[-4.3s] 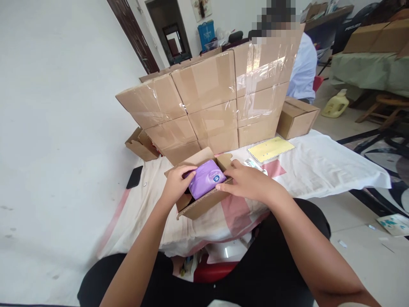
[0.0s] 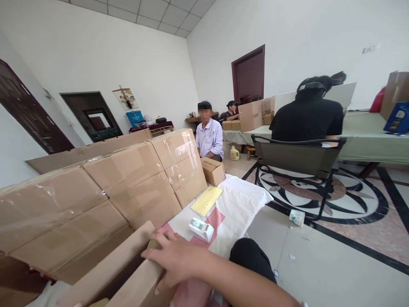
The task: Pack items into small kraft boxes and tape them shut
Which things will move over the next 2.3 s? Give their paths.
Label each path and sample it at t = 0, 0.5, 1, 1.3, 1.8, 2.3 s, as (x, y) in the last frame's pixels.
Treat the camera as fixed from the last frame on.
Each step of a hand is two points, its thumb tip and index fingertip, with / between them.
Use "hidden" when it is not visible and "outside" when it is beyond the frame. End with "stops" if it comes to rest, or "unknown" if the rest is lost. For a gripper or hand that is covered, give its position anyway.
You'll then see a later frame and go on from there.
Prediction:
small kraft box with blue-edged sticker: (121, 277) (115, 270) (128, 245) (132, 244) (135, 247) (135, 253)
right hand: (154, 295)/(141, 255) (155, 256)/(164, 238) (165, 230)/(173, 219) (169, 225)/(174, 215) (170, 225)/(174, 215) (169, 228)/(171, 217)

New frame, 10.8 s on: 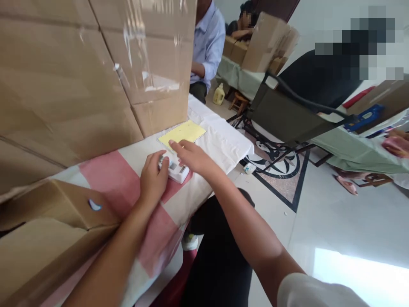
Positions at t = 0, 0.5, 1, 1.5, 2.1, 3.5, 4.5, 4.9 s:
white tape dispenser: (174, 167) (175, 168) (176, 168) (175, 168) (169, 163) (170, 164) (167, 162) (167, 162)
left hand: (167, 157)/(168, 150) (165, 157)/(169, 152) (189, 176)/(175, 150) (190, 177)/(173, 150) (183, 172)/(164, 147) (185, 174)/(164, 148) (181, 172)/(160, 147) (180, 172)/(159, 147)
right hand: (166, 137)/(176, 154) (159, 134)/(169, 148) (157, 131)/(166, 145) (160, 136)/(170, 150) (165, 139)/(176, 149) (162, 151)/(168, 152) unknown

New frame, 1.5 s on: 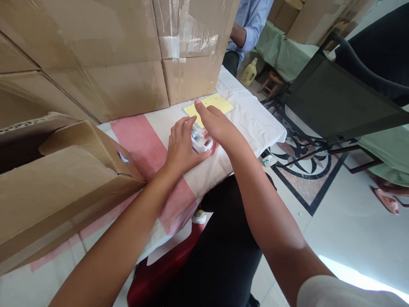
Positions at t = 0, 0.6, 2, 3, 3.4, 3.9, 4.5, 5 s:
white tape dispenser: (200, 139) (193, 134) (195, 134) (192, 132) (191, 132) (190, 133) (190, 132) (185, 129)
left hand: (212, 153)/(200, 119) (206, 146)/(191, 114) (208, 148)/(191, 115) (204, 146)/(187, 113) (203, 145)/(186, 113) (201, 145)/(186, 113) (203, 143)/(186, 113) (198, 138)/(175, 111)
right hand: (191, 96)/(197, 119) (196, 101)/(204, 117) (189, 118)/(196, 120) unknown

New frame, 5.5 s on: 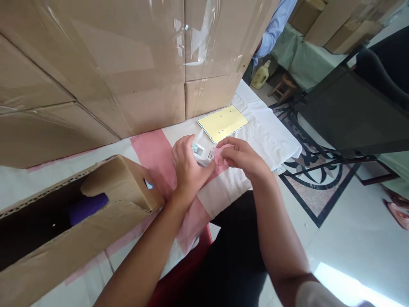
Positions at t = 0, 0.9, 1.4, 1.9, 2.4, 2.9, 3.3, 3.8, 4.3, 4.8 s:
left hand: (212, 159)/(196, 136) (209, 159)/(196, 138) (213, 159)/(199, 138) (211, 161)/(204, 140) (216, 161)/(200, 137) (216, 162)/(199, 138) (212, 164)/(199, 136) (195, 148)/(195, 139) (189, 148)/(188, 147) (187, 146)/(188, 147)
right hand: (224, 157)/(219, 149) (215, 151)/(220, 160) (215, 156)/(216, 163) (216, 158)/(220, 163) (214, 154)/(220, 162) (216, 152)/(220, 159) (217, 157)/(225, 165) (214, 156)/(224, 163) (213, 156)/(222, 163) (210, 155)/(219, 162)

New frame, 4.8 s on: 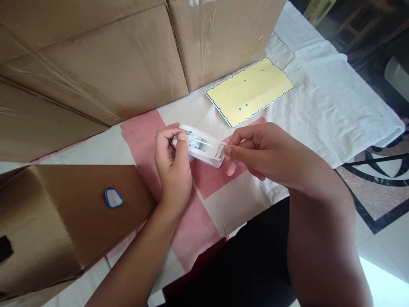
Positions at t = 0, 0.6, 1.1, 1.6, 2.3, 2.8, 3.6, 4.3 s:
left hand: (183, 135)/(186, 136) (192, 139)/(187, 138) (195, 140)/(188, 138) (197, 142)/(189, 137) (205, 154)/(207, 143) (217, 162)/(222, 149) (213, 158)/(214, 147) (213, 158)/(213, 147)
right hand: (218, 151)/(234, 163) (222, 152)/(238, 164) (228, 156)/(238, 165) (227, 155)/(236, 166) (235, 157)/(255, 165) (240, 134)/(245, 139) (225, 158)/(214, 142) (223, 161)/(211, 138)

